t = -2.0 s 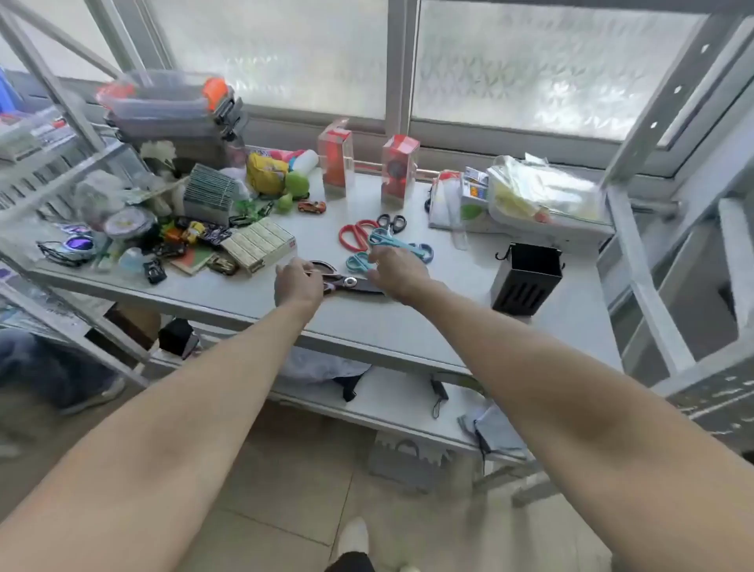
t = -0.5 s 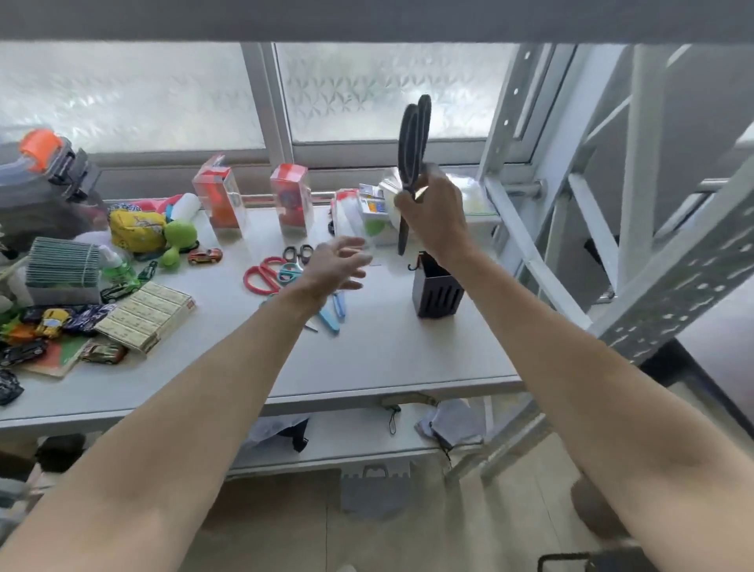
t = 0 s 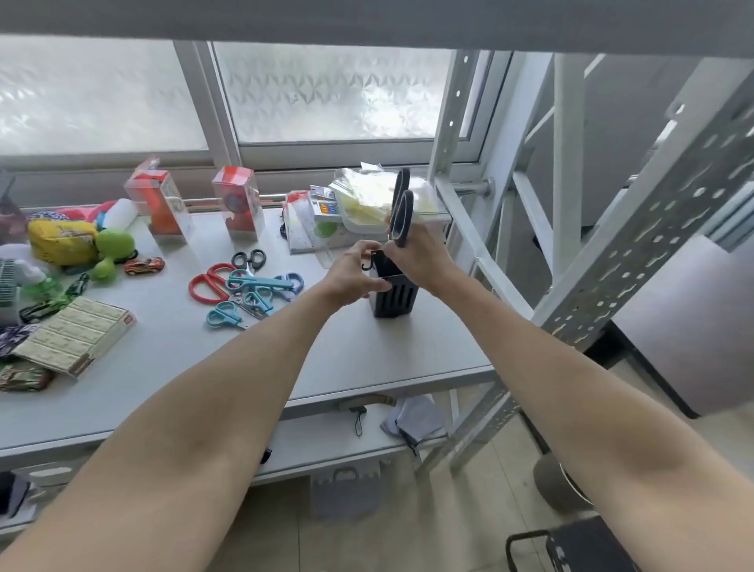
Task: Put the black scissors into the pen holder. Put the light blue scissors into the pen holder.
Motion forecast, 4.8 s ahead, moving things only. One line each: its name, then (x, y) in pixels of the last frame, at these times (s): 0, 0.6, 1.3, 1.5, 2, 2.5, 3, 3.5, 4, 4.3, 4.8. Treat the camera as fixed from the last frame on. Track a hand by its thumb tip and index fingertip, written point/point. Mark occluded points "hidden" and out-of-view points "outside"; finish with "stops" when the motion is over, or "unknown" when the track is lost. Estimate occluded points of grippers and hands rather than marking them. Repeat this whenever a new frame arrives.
large black scissors: (401, 218) (381, 242) (384, 252) (385, 251) (394, 248) (416, 253) (421, 254) (424, 248) stops
light blue scissors: (256, 302) (256, 302) (256, 302) (256, 302) (256, 302) (256, 302) (256, 302) (256, 302) (256, 302) (205, 308) (332, 222)
left hand: (389, 285)/(382, 248) (385, 284)/(377, 253) (380, 289)/(369, 248) (379, 290)/(369, 248) (367, 301)/(354, 258) (364, 297)/(351, 256) (373, 300)/(362, 257) (250, 301)/(252, 292) (213, 337)/(202, 319) (219, 334)/(207, 316) (331, 291)/(315, 257)
right hand: (392, 245)/(391, 239) (375, 264)/(374, 268) (365, 290)/(371, 257) (383, 292)/(376, 256) (426, 246)/(401, 226) (434, 255)/(426, 243) (453, 262)/(434, 243) (338, 218)/(332, 206) (268, 302)/(263, 289) (270, 305)/(265, 293) (347, 231)/(352, 194)

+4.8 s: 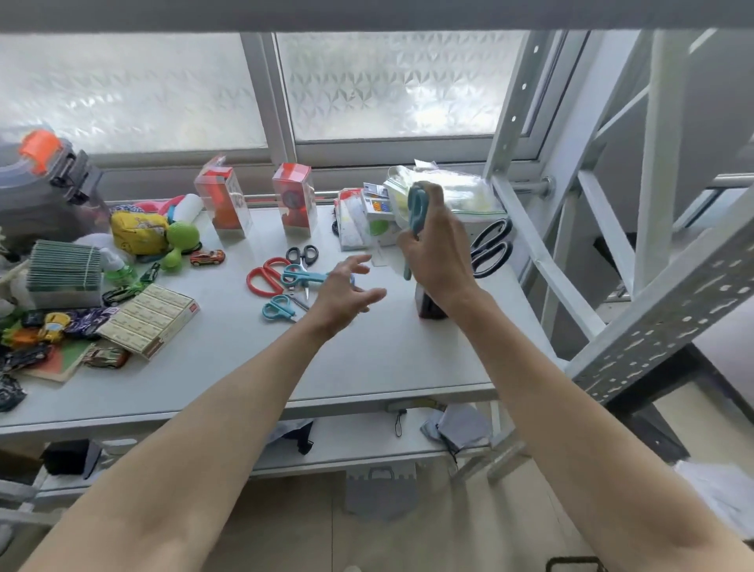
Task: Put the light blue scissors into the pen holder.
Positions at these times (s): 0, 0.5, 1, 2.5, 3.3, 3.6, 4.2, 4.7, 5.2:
light blue scissors: (416, 221) (457, 249) hidden (449, 263) stops
light blue scissors: (282, 310) (282, 310) (282, 310) (275, 309) (361, 234) (450, 195) (438, 257) stops
left hand: (385, 290)/(369, 255) (442, 290)/(428, 240) (437, 288)/(426, 249) (271, 326)/(260, 308) (338, 301)/(330, 282) (424, 293)/(403, 246) (441, 285)/(429, 244) (441, 287)/(427, 243) (354, 306)/(347, 293)
right hand: (408, 229)/(415, 191) (465, 218)/(461, 190) (449, 252)/(443, 231) (287, 316)/(299, 306) (360, 266)/(357, 205) (436, 222)/(453, 162) (436, 268)/(427, 246) (435, 268)/(430, 252) (344, 262)/(343, 252)

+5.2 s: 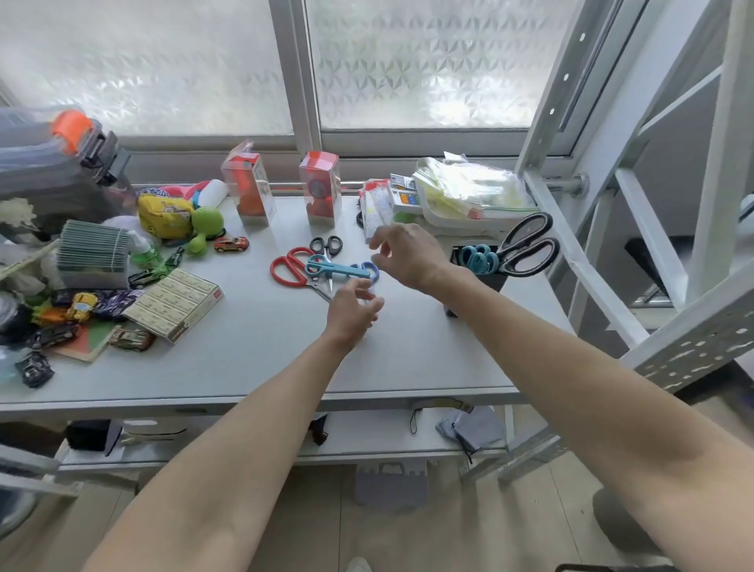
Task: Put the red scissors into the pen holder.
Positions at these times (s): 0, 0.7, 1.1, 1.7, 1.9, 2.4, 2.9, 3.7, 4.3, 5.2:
light blue scissors: (333, 269) (324, 277) (360, 245) (490, 226) (482, 237) (473, 248) (465, 258) stops
red scissors: (297, 270) (297, 270) (297, 270) (297, 270) (297, 270) (297, 270) (297, 270) (287, 272) (331, 230) (532, 199)
left hand: (381, 300)/(373, 287) (318, 310)/(306, 292) (351, 304)/(340, 284) (473, 294)/(452, 243) (470, 288)/(459, 246) (472, 288)/(459, 245) (398, 300)/(388, 279) (278, 318)/(275, 307) (311, 313)/(304, 298) (472, 292)/(451, 241)
right hand: (375, 255)/(373, 245) (340, 273)/(331, 261) (367, 260)/(353, 222) (495, 211)/(497, 182) (487, 226)/(485, 205) (463, 245)/(469, 244) (395, 228)/(399, 227) (304, 268)/(298, 261) (319, 227)/(331, 206) (529, 191)/(530, 175)

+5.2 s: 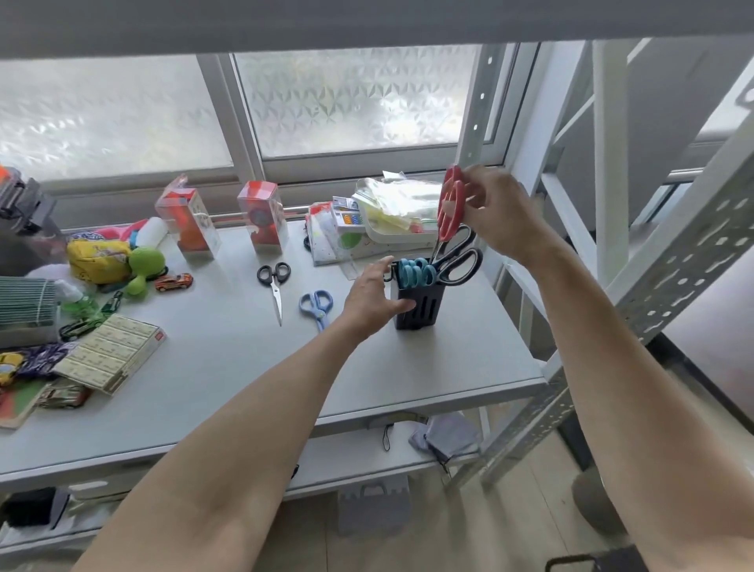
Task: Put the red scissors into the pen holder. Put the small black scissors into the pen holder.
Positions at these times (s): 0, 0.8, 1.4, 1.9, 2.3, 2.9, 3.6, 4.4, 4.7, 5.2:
red scissors: (449, 212) (426, 255) stops
small black scissors: (275, 283) (275, 283) (275, 283) (275, 283) (271, 280) (265, 304) (253, 283) (433, 199) (446, 202) (434, 216)
left hand: (413, 304)/(390, 257) (413, 301)/(397, 263) (406, 305)/(388, 267) (264, 330)/(257, 318) (251, 343)/(245, 325) (266, 364)/(261, 344) (274, 358)/(268, 345) (422, 301)/(401, 255) stops
right hand: (444, 206)/(445, 190) (426, 246)/(426, 230) (432, 201)/(421, 197) (296, 276)/(292, 277) (272, 278)/(272, 268) (270, 284)/(274, 274) (258, 279)/(262, 265) (429, 199)/(427, 183) (441, 208)/(438, 192) (432, 223)/(422, 199)

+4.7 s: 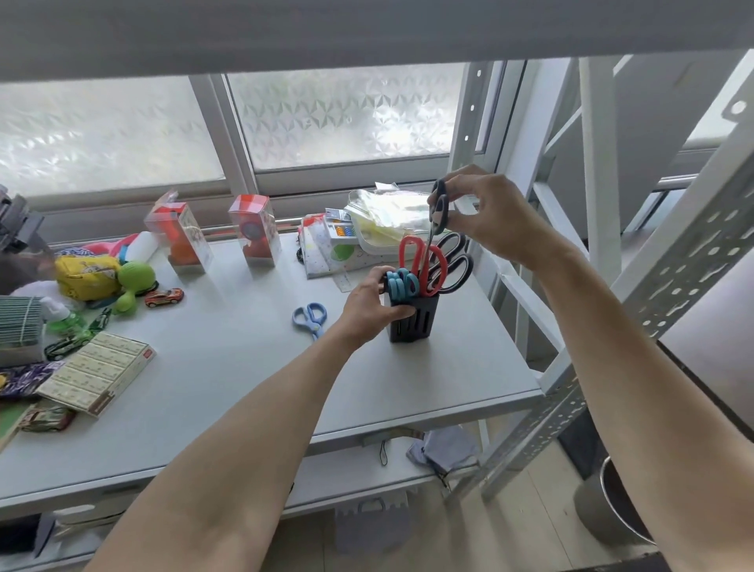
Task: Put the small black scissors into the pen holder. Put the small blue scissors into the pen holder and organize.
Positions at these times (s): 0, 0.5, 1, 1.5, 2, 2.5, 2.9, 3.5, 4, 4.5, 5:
small black scissors: (437, 215) (425, 228) (425, 223) (421, 264) (415, 270) (420, 274) stops
small blue scissors: (311, 320) (311, 320) (311, 320) (311, 320) (311, 320) (311, 320) (302, 316) (319, 310) (406, 222) (413, 231) (420, 231)
left hand: (414, 312)/(398, 273) (412, 311)/(398, 270) (412, 313)/(399, 272) (412, 313)/(400, 272) (412, 312)/(395, 270) (347, 331)/(337, 313) (268, 356)/(265, 345) (302, 343)/(295, 329) (412, 309)/(381, 262) (412, 308)/(400, 270) (412, 308)/(399, 270)
right hand: (433, 221)/(429, 204) (424, 236)/(414, 211) (427, 228)/(418, 208) (422, 246)/(412, 232) (420, 250)/(404, 253) (328, 265)/(327, 273) (299, 302)/(317, 294) (298, 302)/(315, 274) (394, 234)/(397, 191) (407, 246)/(400, 198) (417, 249)/(411, 206)

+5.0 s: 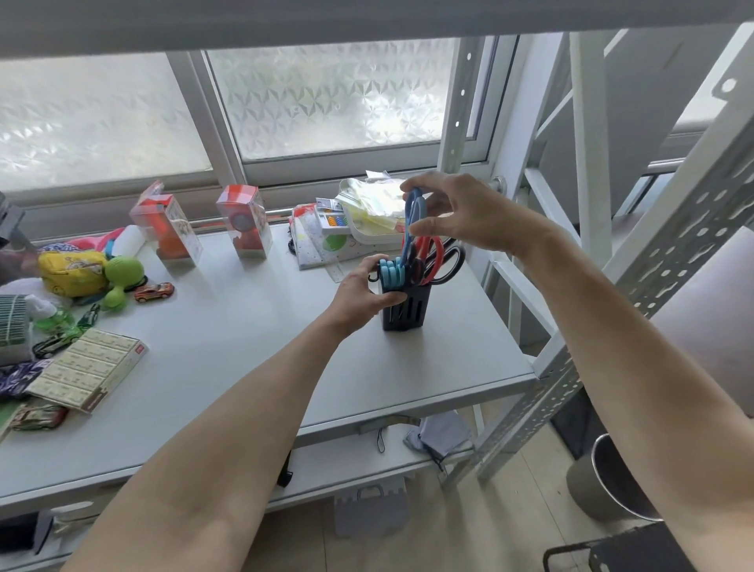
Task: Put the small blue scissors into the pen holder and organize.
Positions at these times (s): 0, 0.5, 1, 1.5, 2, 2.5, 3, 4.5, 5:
large black scissors: (447, 261) (447, 261) (443, 252) (439, 242) (418, 220) (432, 247) (438, 247) (438, 254) (435, 242)
small blue scissors: (412, 218) (411, 236) (407, 262) (404, 265) (405, 264) (403, 265) (406, 271) (398, 263) (396, 261)
left hand: (405, 297)/(392, 259) (404, 296)/(391, 259) (408, 297)/(391, 261) (435, 290)/(407, 231) (430, 295)/(404, 241) (431, 289)/(407, 235) (412, 285)/(400, 246) (401, 301)/(372, 242) (423, 283)/(401, 231)
right hand: (410, 236)/(402, 193) (410, 248)/(398, 208) (396, 282)/(385, 240) (432, 215)/(418, 241) (417, 210)/(420, 216) (410, 208)/(402, 223) (402, 254)/(410, 208) (396, 273)/(400, 255) (395, 265)/(391, 253)

